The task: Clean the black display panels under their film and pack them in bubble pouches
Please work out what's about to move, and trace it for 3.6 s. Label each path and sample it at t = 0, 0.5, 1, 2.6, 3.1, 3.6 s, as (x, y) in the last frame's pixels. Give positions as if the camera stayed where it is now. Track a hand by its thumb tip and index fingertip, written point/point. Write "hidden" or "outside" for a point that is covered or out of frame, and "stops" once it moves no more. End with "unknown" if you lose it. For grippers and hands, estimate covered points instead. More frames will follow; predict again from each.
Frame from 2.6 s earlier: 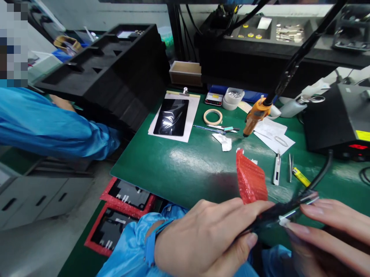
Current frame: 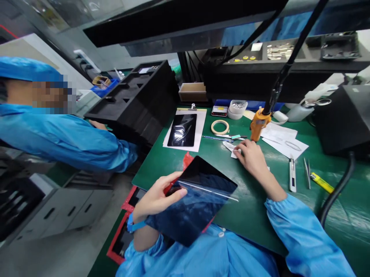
black display panel with clear film: (192, 202) (219, 197) (220, 195) (227, 211) (239, 213) (235, 216)
red bubble pouch: (182, 169) (222, 160) (221, 159) (244, 174) (247, 176) (246, 178)
white cleaning wipe: (232, 149) (338, 138) (323, 95) (248, 188) (258, 198) (271, 210)
left hand: (187, 189)/(189, 174) (217, 184)/(226, 175) (213, 186)/(223, 174) (235, 203)/(246, 193) (233, 205)/(243, 190) (234, 209)/(246, 195)
right hand: (228, 148)/(235, 150) (321, 109)/(318, 124) (300, 106)/(309, 103) (267, 219)/(247, 207) unknown

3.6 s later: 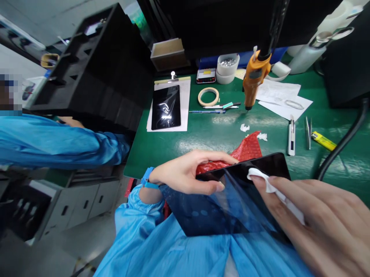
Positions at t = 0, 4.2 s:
black display panel with clear film: (228, 197) (228, 206)
red bubble pouch: (240, 152) (247, 164)
left hand: (227, 190)/(240, 171) (234, 202)/(251, 192)
right hand: (294, 222)/(252, 196) (277, 208)/(260, 197)

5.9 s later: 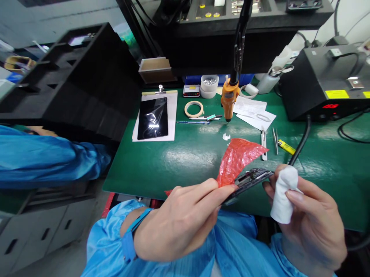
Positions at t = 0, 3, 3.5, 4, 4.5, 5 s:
black display panel with clear film: (234, 191) (244, 211) (237, 210) (237, 214) (208, 213) (207, 212)
red bubble pouch: (234, 162) (243, 161) (239, 161) (238, 163) (234, 181) (231, 182)
white cleaning wipe: (284, 194) hidden hidden (331, 213) (257, 165) (257, 165)
small white sticker tab: hidden hidden (229, 199) (254, 172) (244, 192) (241, 194)
left hand: (215, 202)/(234, 187) (234, 192)/(245, 171) (231, 210)/(244, 176) (231, 193)/(244, 176) (226, 207)/(238, 196) (226, 206)/(233, 199)

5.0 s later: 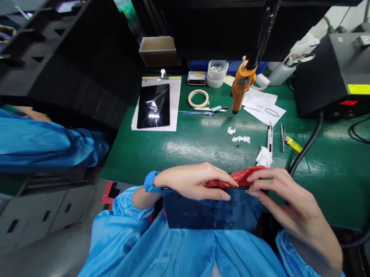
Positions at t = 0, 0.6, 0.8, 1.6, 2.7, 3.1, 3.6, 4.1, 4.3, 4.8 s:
black display panel with clear film: (211, 208) (204, 204) (202, 202) (207, 182) (202, 166) (187, 163) (178, 169) (168, 175) (167, 164) (145, 186)
red bubble pouch: (238, 178) (226, 169) (217, 164) (221, 142) (203, 166) (195, 159) (174, 173) (184, 154) (180, 158) (156, 177)
small white sticker tab: (249, 192) (249, 148) (249, 140) hidden hidden hidden hidden hidden hidden hidden
left hand: (233, 202)/(239, 195) (218, 187)/(225, 181) (208, 186)/(217, 178) (189, 151)/(187, 145) (183, 157)/(191, 163) (163, 162)/(164, 158) unknown
right hand: (252, 188)/(246, 190) (257, 154)/(256, 161) (245, 137)/(250, 142) (270, 164)/(235, 161) (217, 176)/(212, 165) (202, 179)/(208, 170) (177, 197)/(182, 193) (189, 196)/(196, 168) (185, 172)/(191, 158) (162, 192)/(171, 173)

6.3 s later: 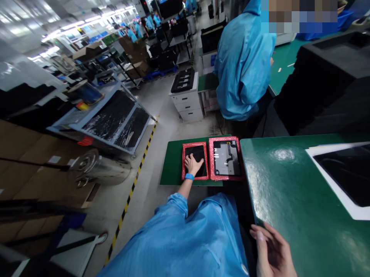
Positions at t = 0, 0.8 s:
right hand: (255, 232)/(262, 225) (252, 236)/(254, 225)

